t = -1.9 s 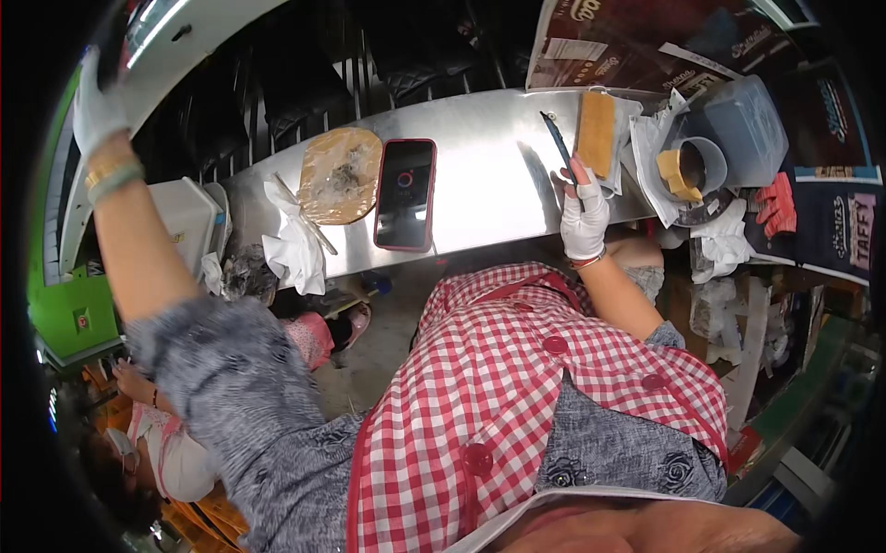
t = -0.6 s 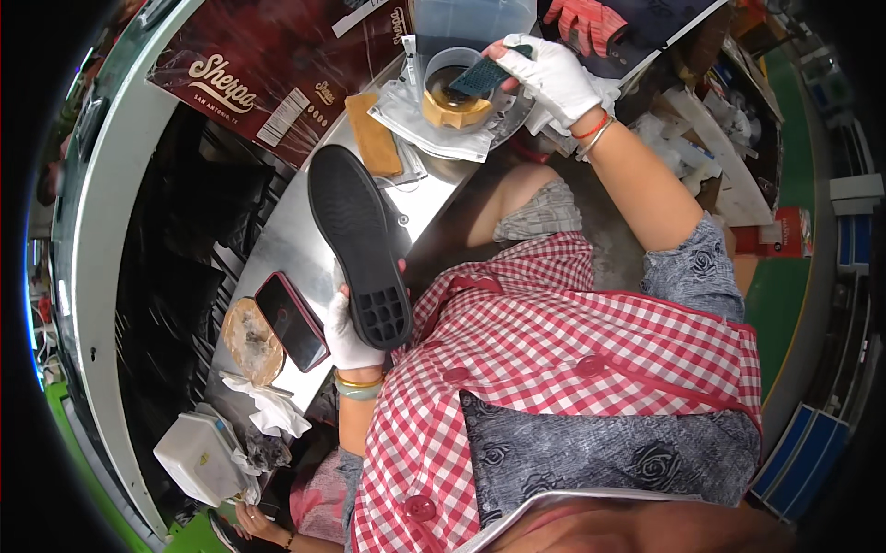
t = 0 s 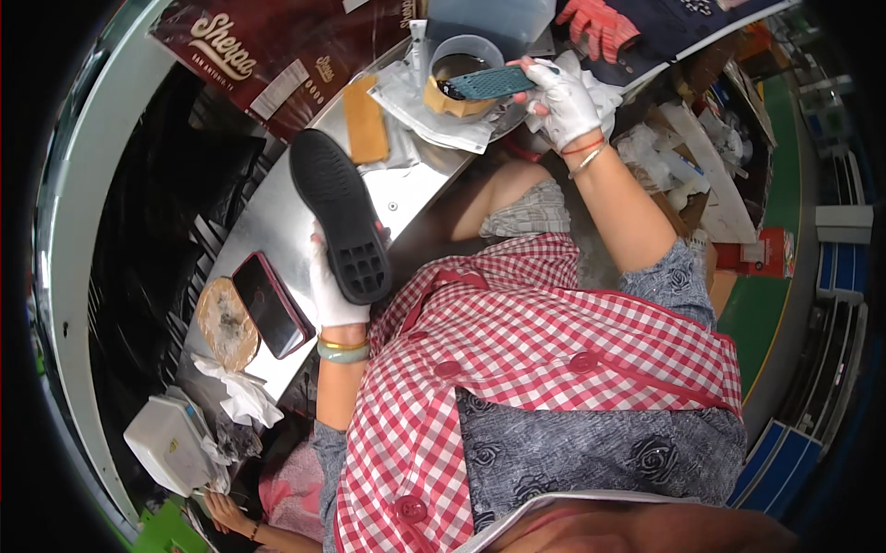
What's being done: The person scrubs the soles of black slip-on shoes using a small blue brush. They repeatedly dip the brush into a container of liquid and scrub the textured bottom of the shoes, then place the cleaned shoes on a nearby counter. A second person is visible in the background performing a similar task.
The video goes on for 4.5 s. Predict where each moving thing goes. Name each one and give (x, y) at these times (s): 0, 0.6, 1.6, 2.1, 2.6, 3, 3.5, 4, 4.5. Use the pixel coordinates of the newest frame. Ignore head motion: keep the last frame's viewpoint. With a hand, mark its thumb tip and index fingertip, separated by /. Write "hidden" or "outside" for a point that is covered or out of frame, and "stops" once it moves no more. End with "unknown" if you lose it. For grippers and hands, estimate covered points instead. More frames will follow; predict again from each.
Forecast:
small blue brush: (496, 83) (382, 174) (384, 259) (379, 286) (341, 326) (334, 339) (409, 266) (494, 69) (495, 77)
black shoe sole: (342, 216) (349, 229) (330, 208) (349, 217) (359, 284) (394, 298) (376, 295) (319, 259) (334, 236)
left hand: (313, 239)/(341, 210) (286, 270)/(356, 230) (268, 256)/(326, 200) (273, 254)/(342, 206) (290, 247)/(358, 223) (302, 244)/(352, 219) (287, 259)/(367, 251) (270, 318)/(309, 276) (300, 290)/(342, 257)
right hand: (525, 63)/(510, 68) (406, 130)/(391, 144) (390, 223)/(381, 232) (376, 254)/(377, 260) (311, 307)/(325, 304) (309, 326)/(319, 319) (423, 216)/(418, 227) (506, 44)/(496, 48) (516, 48)/(502, 57)

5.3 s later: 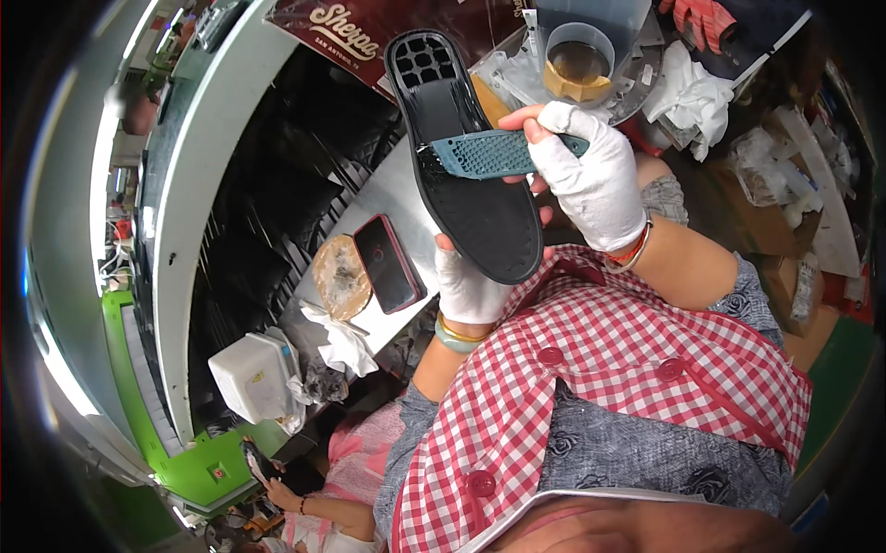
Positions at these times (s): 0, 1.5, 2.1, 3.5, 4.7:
small blue brush: (498, 153) (496, 198) (496, 252) (428, 241) (491, 186)
black shoe sole: (464, 159) (463, 162) (465, 182) (434, 235) (452, 224)
left hand: (433, 236)/(496, 179) (425, 228)/(478, 187) (407, 236)/(482, 210) (382, 210)/(415, 228) (376, 221)/(422, 216)
right hand: (528, 120)/(507, 125) (516, 170)/(502, 179) (511, 228)/(500, 234) (421, 225)/(424, 230) (509, 168)/(497, 170)

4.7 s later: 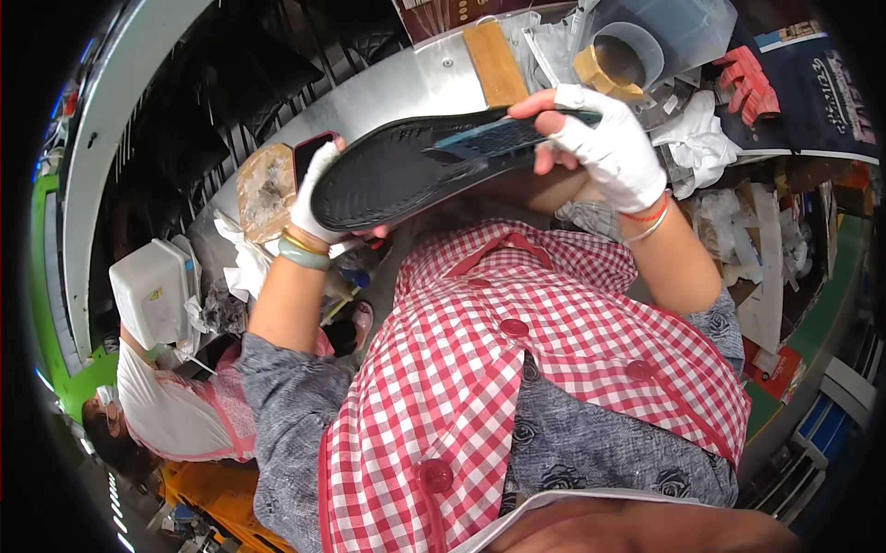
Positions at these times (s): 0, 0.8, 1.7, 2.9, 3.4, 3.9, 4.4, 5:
small blue brush: (504, 134) (531, 74) (497, 100) (489, 117) (676, 77) (652, 77) (651, 83) (532, 116)
black shoe sole: (422, 163) (416, 127) hidden hidden hidden hidden hidden hidden
black shoe sole: hidden hidden hidden hidden (444, 155) (448, 160) (469, 135) (475, 141)
left hand: (340, 133)/(392, 144) (343, 146)/(411, 131) unknown
right hand: (535, 123)/(515, 121) (597, 78)/(581, 64) (520, 142)/(514, 115) (522, 165)/(513, 133) (695, 74)/(685, 65) (673, 64)/(663, 62) (681, 73)/(665, 72) (564, 86)/(544, 93)

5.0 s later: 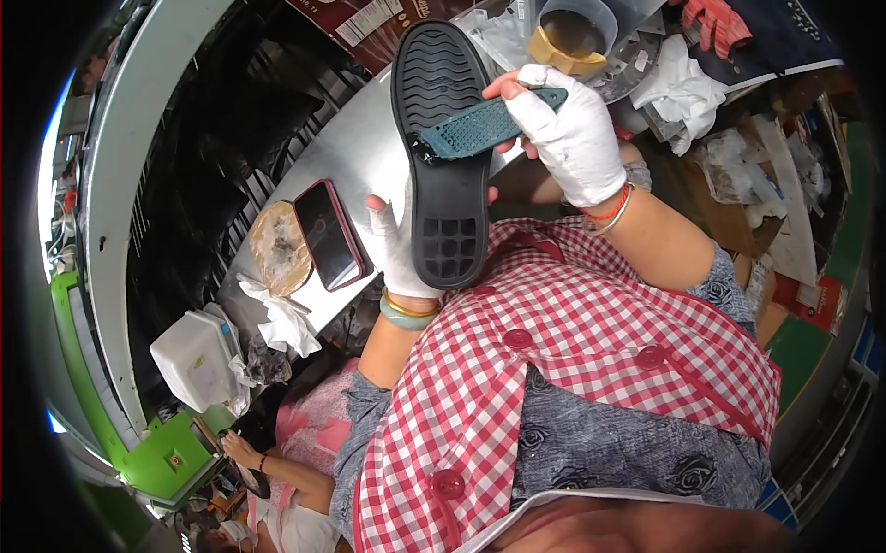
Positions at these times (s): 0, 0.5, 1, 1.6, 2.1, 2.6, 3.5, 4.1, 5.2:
small blue brush: (485, 124) (473, 184) (469, 229) (431, 257) (431, 258) (559, 111) (588, 62) (471, 146) (496, 43)
black shoe sole: (446, 159) (424, 140) (434, 151) (445, 220) (475, 239) (415, 173) (410, 161) (424, 121) (453, 144)
left hand: (361, 198)/(454, 167) (350, 181)/(419, 137) (347, 187)/(422, 136) (358, 175)/(449, 161) (370, 164)/(456, 169) (342, 205)/(384, 170) (364, 219)/(410, 186) (374, 197)/(436, 147) (409, 235)/(470, 178)
right hand: (505, 84)/(490, 96) (488, 151)/(480, 161) (483, 204)/(478, 205) (415, 230)/(421, 234) (419, 234)/(424, 233) (615, 58)/(582, 65) (625, 35)/(602, 43) (503, 104)/(479, 119) (531, 20)/(507, 25)

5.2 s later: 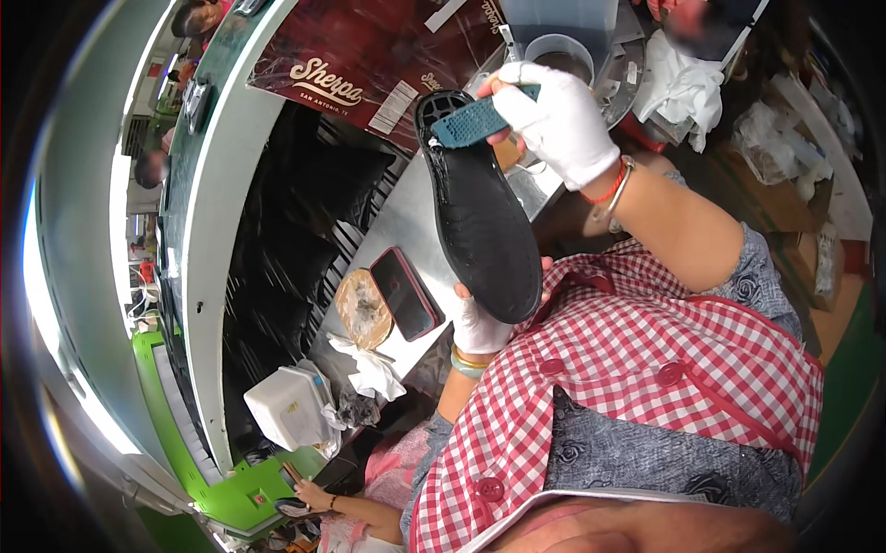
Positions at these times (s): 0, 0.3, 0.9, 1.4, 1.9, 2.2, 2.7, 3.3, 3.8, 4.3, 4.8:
small blue brush: (478, 120) (487, 187) (492, 230) (488, 252) (466, 288) (442, 296) (427, 286) (448, 264) (468, 245) (451, 233) (480, 214)
black shoe sole: (478, 207) (473, 208) (472, 207) (471, 216) (464, 234) (451, 247) (445, 275) (456, 270) (464, 262) (451, 263) (463, 261)
left hand: (450, 288)/(503, 231) (442, 274)/(495, 229) (454, 268)/(487, 232) (421, 283)/(482, 241) (393, 290)/(464, 252) (383, 288)/(452, 252) (368, 272)/(434, 255) (361, 268)/(427, 264) (357, 268)/(428, 260) (368, 287)/(446, 268) (391, 309)/(461, 268)
right hand: (496, 93)/(483, 101) (502, 150)/(491, 163) (499, 197)/(493, 209) (500, 226)/(492, 234) (466, 262)/(465, 272) (433, 273)/(436, 278) (413, 270)/(423, 272) (433, 256)/(437, 255) (451, 239)/(456, 230) (449, 211)/(446, 214) (481, 188)/(479, 190)

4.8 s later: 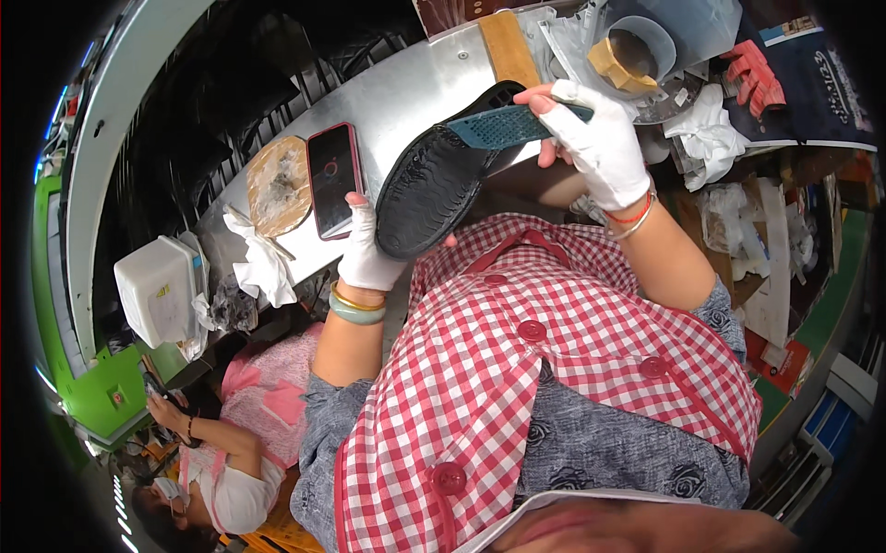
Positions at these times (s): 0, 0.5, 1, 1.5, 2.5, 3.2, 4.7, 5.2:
small blue brush: (509, 126) (438, 218) (499, 142) (585, 48) (698, 78) (556, 106) (628, 109) (678, 104)
black shoe sole: (446, 169) (429, 155) (426, 126) (434, 136) (313, 24) hidden hidden hidden
left hand: (336, 192)/(432, 177) (331, 205)/(428, 173) (392, 228)/(426, 139) (332, 232)/(432, 162) (184, 275)/(321, 78) unknown
right hand: (534, 101)/(520, 103) (487, 227)/(477, 208) (482, 187)/(415, 180) (599, 54)/outside (714, 207)/(761, 102) (603, 144)/(575, 70) (691, 85)/(637, 38) (723, 91)/(696, 63)

